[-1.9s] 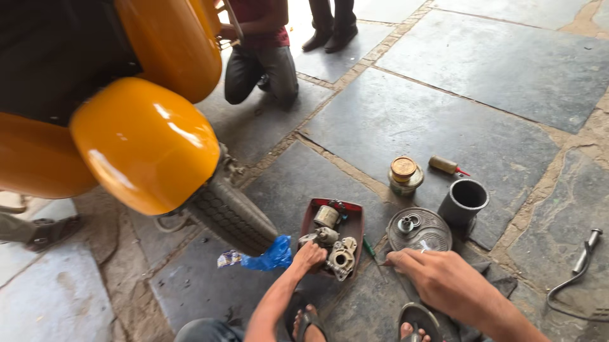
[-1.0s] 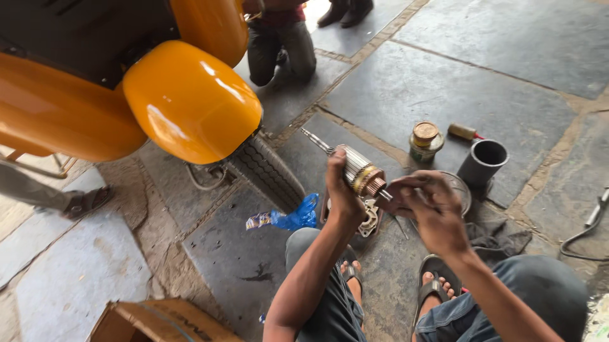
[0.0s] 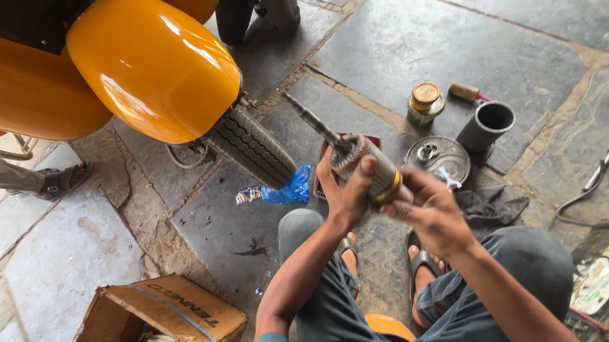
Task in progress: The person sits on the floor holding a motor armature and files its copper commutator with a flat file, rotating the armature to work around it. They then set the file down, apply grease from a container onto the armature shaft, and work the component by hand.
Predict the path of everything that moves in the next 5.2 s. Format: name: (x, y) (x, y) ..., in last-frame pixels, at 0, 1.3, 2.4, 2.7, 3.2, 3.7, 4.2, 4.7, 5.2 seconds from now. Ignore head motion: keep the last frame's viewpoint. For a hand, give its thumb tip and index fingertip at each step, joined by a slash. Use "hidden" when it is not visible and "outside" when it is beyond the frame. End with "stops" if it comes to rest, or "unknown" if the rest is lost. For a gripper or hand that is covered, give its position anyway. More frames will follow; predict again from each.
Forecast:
motor armature with copper commutator: (371, 171) (383, 182) (370, 211) (380, 190) (384, 188) (381, 181) (383, 182) (382, 180) (392, 181)
left hand: (370, 161)/(363, 146) (410, 183)/(406, 155) (373, 191)/(374, 127) (383, 157)/(369, 135) (341, 146)/(365, 139) (319, 144)/(366, 138) (339, 130)/(368, 130) (323, 133)/(373, 138) (335, 143)/(376, 136)
right hand: (391, 207)/(386, 179) (371, 211)/(371, 202) (364, 248)/(366, 240) (374, 227)/(382, 228) (382, 220)/(388, 210) (384, 204)/(394, 202) (382, 202)/(390, 199) (377, 204)/(385, 201) (392, 200)/(402, 195)

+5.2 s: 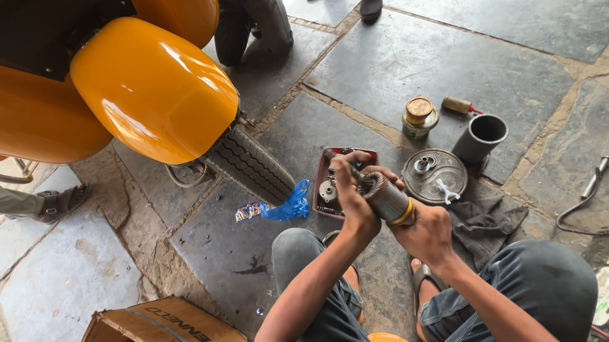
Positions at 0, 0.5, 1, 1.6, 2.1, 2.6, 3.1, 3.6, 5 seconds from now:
motor armature with copper commutator: (388, 199) (392, 200) (394, 196) (397, 198) (411, 197) (401, 202) (398, 201) (388, 218) (375, 243)
left hand: (331, 164)/(370, 155) (394, 156)/(381, 154) (394, 163)/(382, 150) (402, 163)/(367, 138) (417, 169)/(395, 149) (409, 163)/(379, 144) (395, 168)/(376, 150) (397, 197)/(387, 172) (390, 228)/(376, 216)
right hand: (390, 217)/(400, 213) (385, 222)/(394, 216) (389, 218)/(398, 213) (392, 221)/(405, 215) (405, 216)/(419, 208) (400, 217)/(415, 210) (399, 220)/(409, 210) (376, 237)/(385, 221) (364, 266)/(366, 250)

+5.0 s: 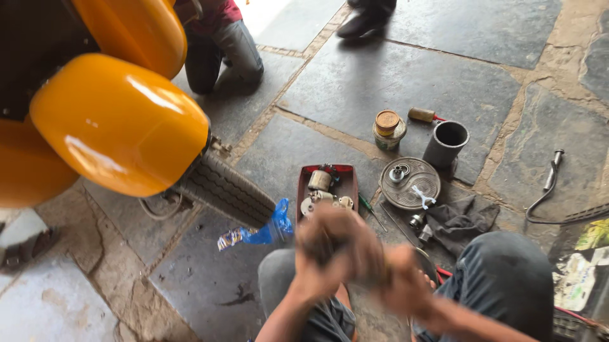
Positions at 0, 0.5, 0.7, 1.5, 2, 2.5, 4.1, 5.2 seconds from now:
motor armature with copper commutator: (357, 258) (366, 238) (365, 240) (367, 242) (372, 327) (326, 217) (355, 312) hidden
left hand: (365, 241)/(351, 231) (369, 215)/(366, 206) (375, 254)/(379, 204) (396, 224)/(361, 160) outside/(389, 256) (295, 177)/(298, 165) (340, 301)/(379, 242) (350, 179)/(318, 163)
right hand: (350, 283)/(351, 266) (365, 268)/(366, 248) (357, 271)/(362, 252) (367, 271)/(361, 256) outside (376, 235)/(392, 224) outside (331, 298)/(329, 283)

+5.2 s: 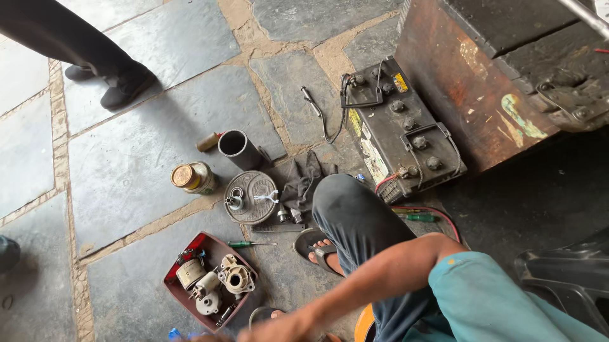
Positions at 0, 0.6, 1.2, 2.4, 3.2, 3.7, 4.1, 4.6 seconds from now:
motor armature with copper commutator: hidden (226, 284) (222, 289) hidden hidden outside outside outside
left hand: (168, 282)/(126, 304) (202, 263)/(168, 275) (205, 276)/(162, 293) unknown
right hand: outside (246, 306)/(251, 294) (252, 298)/(252, 286) (309, 216)/(302, 198) (350, 224)/(355, 219) (378, 276)/(373, 263) (346, 229)/(343, 214) (249, 312)/(248, 305)

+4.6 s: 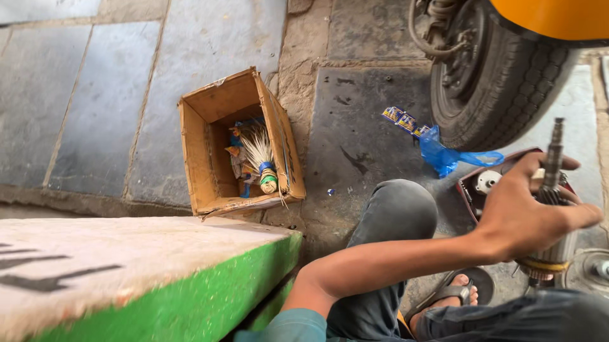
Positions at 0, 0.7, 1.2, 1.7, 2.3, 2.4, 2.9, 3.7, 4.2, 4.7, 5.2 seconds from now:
motor armature with copper commutator: (547, 237) (590, 188) (579, 267) (582, 269) (576, 274) (577, 275) (574, 278) (581, 276) (581, 274) (593, 275) (591, 274)
left hand: (591, 217)/(565, 182) outside outside outside outside outside outside outside outside outside outside
right hand: (479, 231)/(478, 226) outside outside outside/(576, 341) outside outside (578, 341)/(578, 335) outside outside outside outside

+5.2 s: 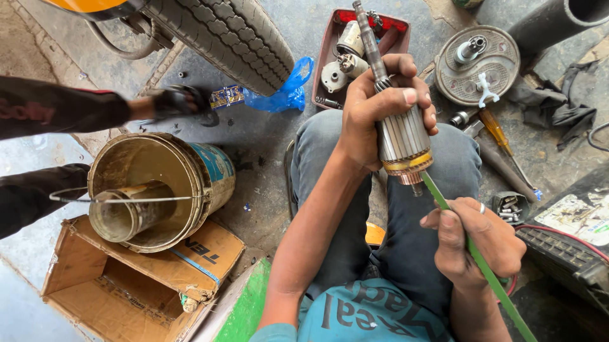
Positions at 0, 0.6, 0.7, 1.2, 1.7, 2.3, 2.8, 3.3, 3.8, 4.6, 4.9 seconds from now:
motor armature with copper commutator: (402, 135) (417, 137) (419, 138) (406, 130) (403, 130) (400, 129) (402, 129) (400, 130) (398, 130) (385, 125) (387, 124)
flat green file blade: (478, 258) (479, 266) (472, 266) (478, 255) (477, 256) (467, 258) (473, 260) (473, 260) (471, 259) (455, 250) (475, 247)
left hand: (407, 94)/(411, 74) (416, 99)/(432, 64) (420, 97)/(435, 59) (417, 88)/(411, 38) (413, 89)/(409, 46) (409, 89)/(405, 50) (409, 92)/(404, 54) (406, 92)/(397, 68) (403, 95)/(396, 67) (387, 72)/(386, 62) (392, 78)/(389, 73)
right hand: (450, 207)/(446, 200) (459, 209)/(456, 203) (457, 210)/(454, 202) (456, 215)/(451, 196) (454, 212)/(450, 193) (443, 202)/(441, 196) (450, 211)/(445, 201) (445, 210)/(443, 199) (444, 206)/(441, 201) (429, 201)/(430, 196) (446, 202)/(442, 192)

